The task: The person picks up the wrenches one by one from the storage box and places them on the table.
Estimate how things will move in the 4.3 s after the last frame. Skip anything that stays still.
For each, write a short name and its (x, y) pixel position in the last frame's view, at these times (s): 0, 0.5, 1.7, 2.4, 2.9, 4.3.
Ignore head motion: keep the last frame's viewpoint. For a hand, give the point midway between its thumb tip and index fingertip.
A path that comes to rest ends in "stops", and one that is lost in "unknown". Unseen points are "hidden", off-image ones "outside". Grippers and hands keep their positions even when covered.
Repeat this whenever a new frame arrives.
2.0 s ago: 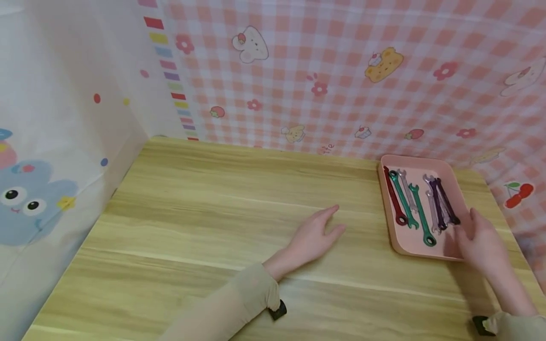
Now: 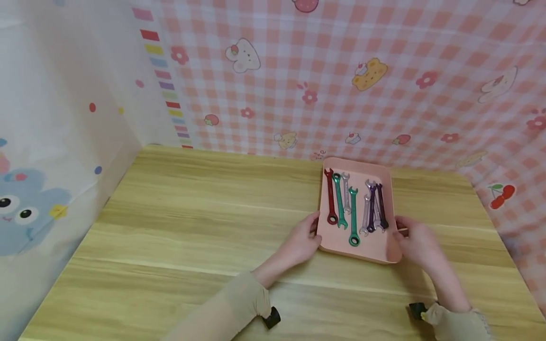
pink plastic tray: (358, 209) (332, 210) (296, 205) stops
left hand: (317, 219) (294, 222) (261, 204) stops
right hand: (386, 222) (361, 220) (325, 213) (326, 213) (326, 210) (291, 200)

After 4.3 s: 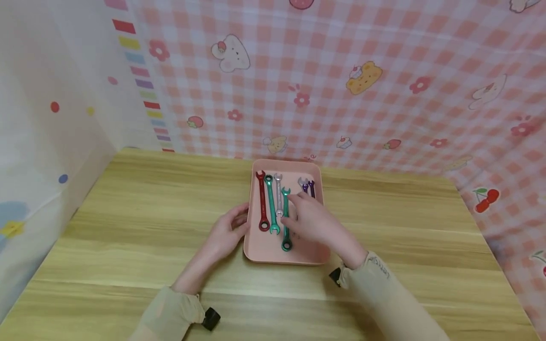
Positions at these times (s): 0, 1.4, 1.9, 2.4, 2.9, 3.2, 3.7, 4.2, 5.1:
green ratchet wrench: (287, 219) (286, 219) (288, 218) (288, 219) (288, 218) (289, 217) (291, 214) (290, 214) (313, 199)
right hand: (282, 206) (281, 207) (283, 208) (283, 208) (282, 207) (281, 205) (284, 200) (283, 199) (308, 182)

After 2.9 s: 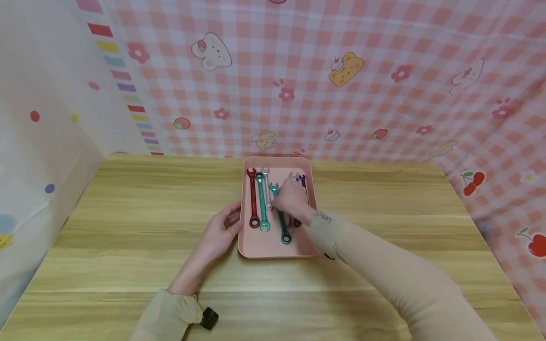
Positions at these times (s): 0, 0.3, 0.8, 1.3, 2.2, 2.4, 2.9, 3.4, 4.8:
green ratchet wrench: (280, 214) (282, 212) (283, 210) (283, 209) (303, 193) (314, 196) (328, 195) (347, 195) (341, 213)
right hand: (274, 203) (273, 201) (276, 196) (275, 195) (298, 177) (308, 178) (324, 178) (342, 180) (333, 198)

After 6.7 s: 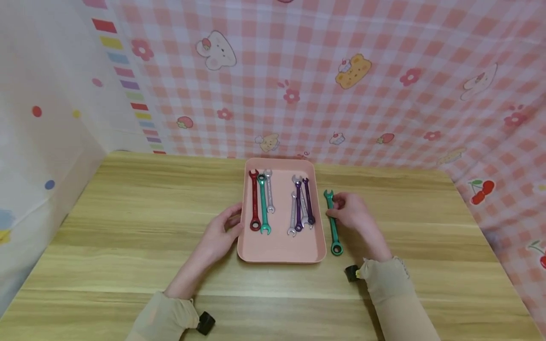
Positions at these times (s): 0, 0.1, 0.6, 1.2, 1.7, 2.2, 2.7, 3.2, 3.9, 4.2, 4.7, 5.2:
purple ratchet wrench: (299, 206) (299, 206) (299, 206) (299, 206) (299, 206) (299, 206) (298, 206) (295, 208) (279, 217) (279, 217) (279, 217) (283, 214)
right hand: (325, 205) (325, 204) (325, 204) (326, 195) (317, 187) (295, 185) (288, 193) (287, 191) (271, 199) (271, 198) (274, 202) (276, 201)

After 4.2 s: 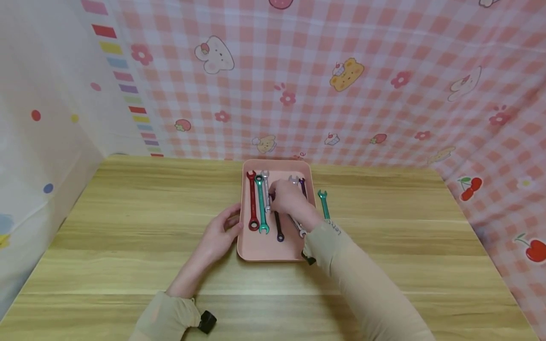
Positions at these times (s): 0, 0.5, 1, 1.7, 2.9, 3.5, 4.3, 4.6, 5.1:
purple ratchet wrench: (276, 217) (276, 217) (281, 214) (279, 207) (300, 194) (343, 204) (345, 218) stops
right hand: (268, 198) (271, 202) (273, 201) (271, 200) (293, 185) (333, 194) (336, 205) (335, 207) (333, 209)

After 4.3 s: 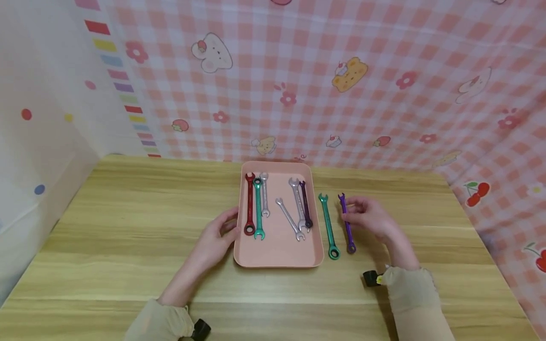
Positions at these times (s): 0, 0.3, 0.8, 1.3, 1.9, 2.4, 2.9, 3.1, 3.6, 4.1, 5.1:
right hand: (337, 209) (337, 211) (335, 213) (334, 213) (334, 213) (332, 200) (319, 198) (310, 198) (281, 199) stops

